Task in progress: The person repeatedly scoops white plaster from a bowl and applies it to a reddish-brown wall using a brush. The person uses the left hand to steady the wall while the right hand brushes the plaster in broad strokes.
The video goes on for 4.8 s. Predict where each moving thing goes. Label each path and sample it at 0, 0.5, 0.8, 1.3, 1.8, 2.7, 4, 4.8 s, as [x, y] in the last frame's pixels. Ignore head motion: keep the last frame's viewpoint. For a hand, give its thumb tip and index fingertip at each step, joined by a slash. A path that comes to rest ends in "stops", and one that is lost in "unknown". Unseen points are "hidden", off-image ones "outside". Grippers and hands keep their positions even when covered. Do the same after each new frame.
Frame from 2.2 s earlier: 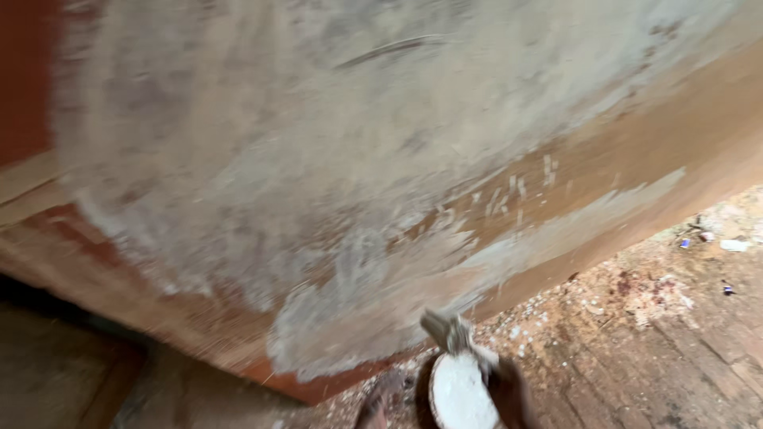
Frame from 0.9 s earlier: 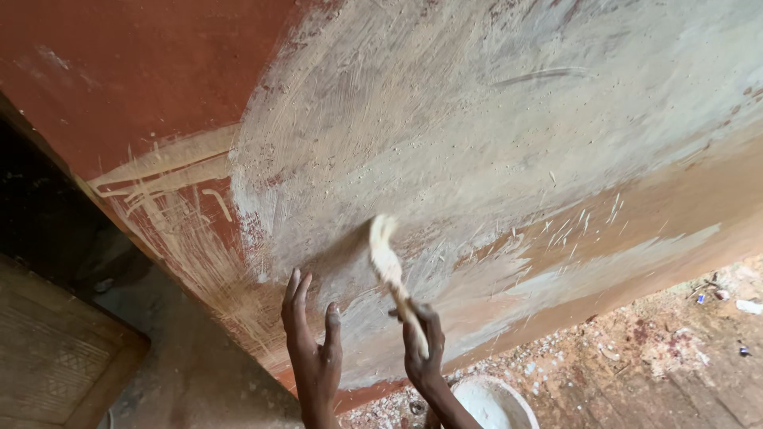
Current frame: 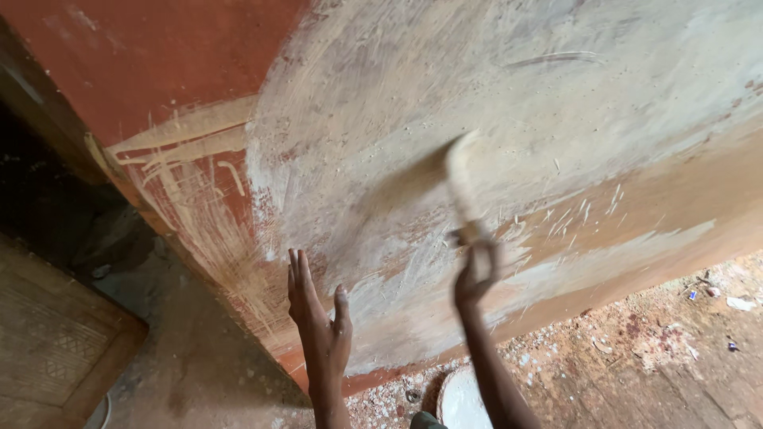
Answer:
plaster-coated paintbrush: [463, 198] [474, 228] [577, 203] [389, 268] [602, 222] [607, 220] [443, 258] [456, 244]
left hand: [341, 285]/[297, 254] [353, 279]/[316, 246] [348, 286]/[314, 250] [360, 285]/[355, 265] [441, 254]/[443, 239] [471, 262]/[444, 216] [420, 237]/[383, 222] [423, 252]/[397, 234]
right hand: [473, 248]/[466, 240] [497, 263]/[486, 256] [579, 252]/[576, 232] [428, 307]/[420, 292] [607, 260]/[603, 246] [613, 268]/[610, 250] [479, 290]/[471, 280] [479, 287]/[475, 275]

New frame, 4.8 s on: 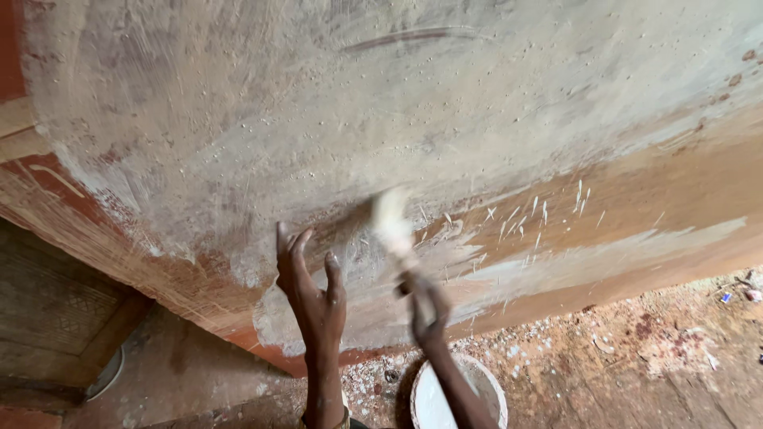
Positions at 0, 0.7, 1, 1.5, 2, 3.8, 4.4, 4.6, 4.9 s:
plaster-coated paintbrush: [397, 238] [523, 172] [369, 239] [589, 152] [428, 211] [472, 182] [386, 199] [344, 223] [550, 176]
left hand: [328, 253]/[305, 231] [325, 256]/[303, 231] [327, 249]/[298, 224] [332, 257]/[308, 231] [336, 247]/[311, 221] [326, 244]/[303, 221] [313, 248]/[283, 221] [297, 259]/[264, 231] [308, 259]/[279, 228]
right hand: [418, 286]/[413, 274] [518, 226]/[521, 216] [402, 276]/[395, 265] [580, 207]/[588, 189] [461, 258]/[450, 250] [495, 236]/[483, 225] [401, 251]/[395, 239] [377, 267]/[371, 260] [546, 233]/[550, 220]

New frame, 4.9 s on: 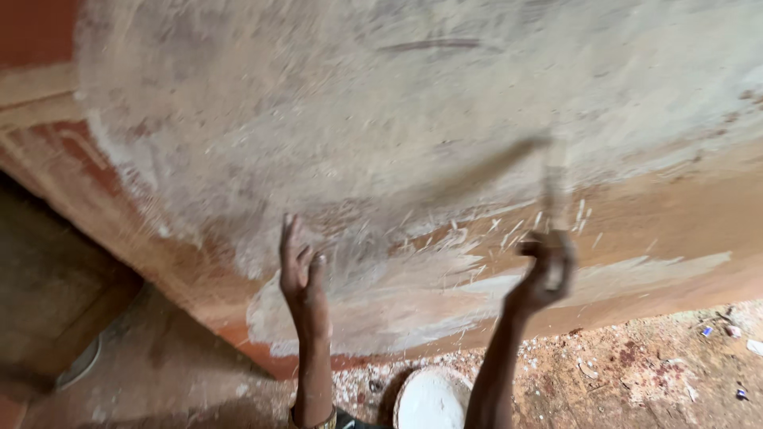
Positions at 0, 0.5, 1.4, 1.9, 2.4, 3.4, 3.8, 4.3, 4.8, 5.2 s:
plaster-coated paintbrush: [554, 193] [381, 201] [400, 192] [518, 185] [355, 201] [334, 215] [509, 183] [380, 208] [449, 180] [503, 177]
left hand: [316, 252]/[290, 219] [318, 241]/[293, 208] [311, 248]/[293, 216] [303, 250]/[290, 225] [286, 267]/[273, 241] [266, 226]/[254, 202] [265, 233]/[258, 210] [273, 237]/[260, 210] [275, 244]/[269, 217] [264, 246]/[264, 225]
right hand: [547, 247]/[551, 235] [397, 253]/[388, 243] [424, 247]/[417, 235] [533, 239]/[528, 222] [386, 250]/[378, 237] [361, 265]/[350, 252] [514, 245]/[520, 230] [401, 265]/[390, 249] [483, 228]/[475, 213] [520, 241]/[519, 215]

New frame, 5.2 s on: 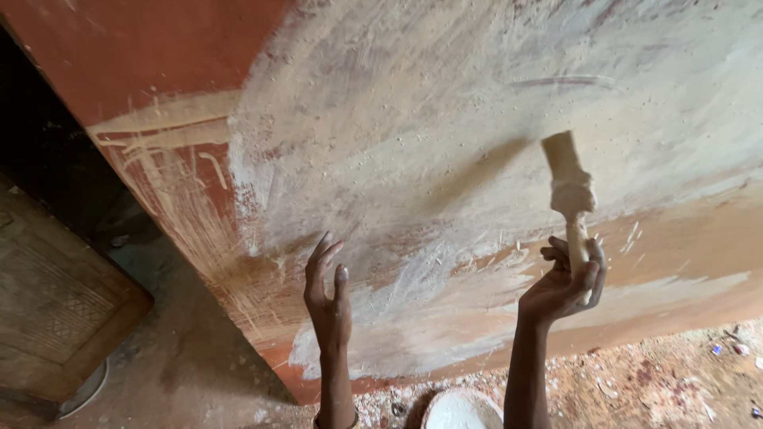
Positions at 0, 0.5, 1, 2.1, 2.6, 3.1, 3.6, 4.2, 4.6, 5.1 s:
plaster-coated paintbrush: [572, 200] [422, 226] [610, 198] [476, 180] [454, 233] [510, 206] [426, 257] [402, 287] [541, 271] [457, 270]
left hand: [343, 266]/[340, 245] [349, 272]/[349, 251] [365, 274]/[367, 254] [334, 281]/[325, 250] [351, 277]/[342, 246] [336, 273]/[319, 245] [313, 276]/[301, 247] [318, 273]/[301, 249] [332, 286]/[325, 268] [346, 286]/[353, 277]
right hand: [595, 262]/[588, 236] [448, 280]/[445, 260] [608, 256]/[607, 234] [496, 242]/[504, 229] [499, 273]/[476, 265] [518, 255]/[520, 242] [453, 298]/[443, 289] [434, 330]/[424, 324] [554, 325]/[542, 312] [486, 319]/[469, 310]

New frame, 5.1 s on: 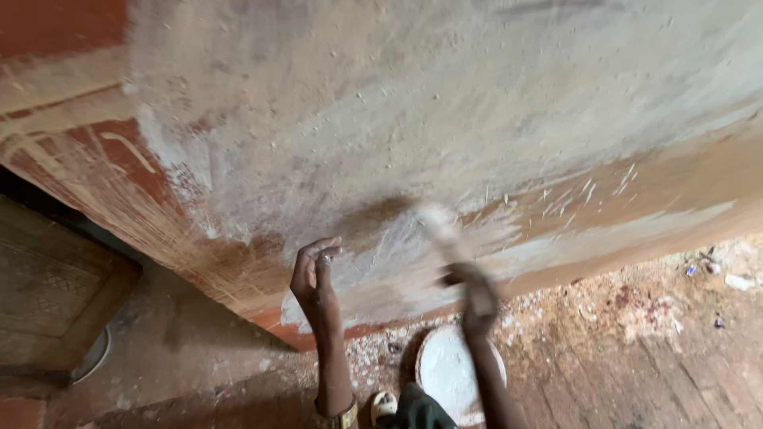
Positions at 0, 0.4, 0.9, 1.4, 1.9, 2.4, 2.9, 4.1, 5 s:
plaster-coated paintbrush: [441, 229] [446, 218] [532, 226] [434, 250] [392, 254] [531, 213] [399, 250] [527, 215] [535, 348]
left hand: [324, 255]/[331, 245] [307, 235]/[317, 225] [336, 237]/[347, 228] [349, 236]/[356, 225] [329, 240]/[332, 229] [319, 253]/[322, 233] [318, 243]/[328, 231] [320, 266]/[330, 252] [451, 324]/[463, 329]
right hand: [473, 278]/[455, 269] [467, 270]/[456, 261] [540, 283]/[531, 267] [473, 303]/[453, 294] [423, 307]/[414, 297] [523, 267]/[513, 254] [439, 286]/[423, 277] [526, 269]/[521, 260] [569, 406]/[554, 396]

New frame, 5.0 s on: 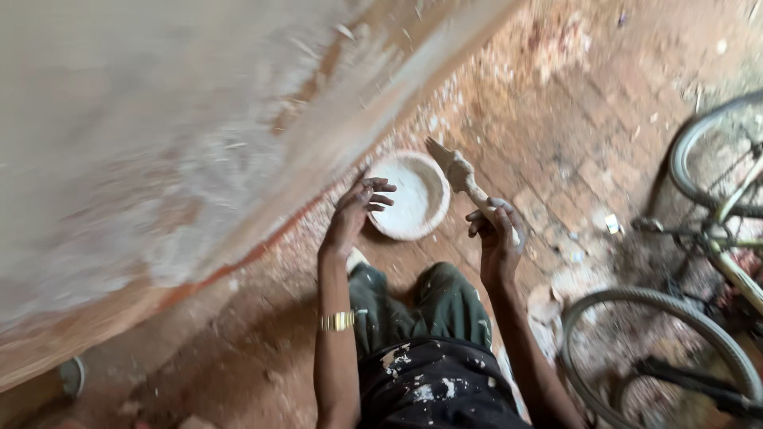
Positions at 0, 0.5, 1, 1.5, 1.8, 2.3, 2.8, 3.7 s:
plaster-coated paintbrush: [460, 174] [452, 194] [427, 167] [423, 184] [427, 179] [420, 186] [420, 188] [407, 196]
left hand: [369, 197]/[384, 191] [397, 251]/[409, 250] [408, 223]/[390, 215] [419, 225]/[385, 196] [414, 222]/[386, 189] [406, 225]/[384, 194] [397, 217]/[379, 198] [389, 230]/[376, 212]
right hand: [504, 216]/[489, 210] [474, 196]/[465, 197] [423, 163]/[424, 158] [416, 183]/[420, 179] [419, 177]/[424, 169] [411, 184]/[413, 176] [417, 190]/[418, 184] [408, 200]/[407, 194]

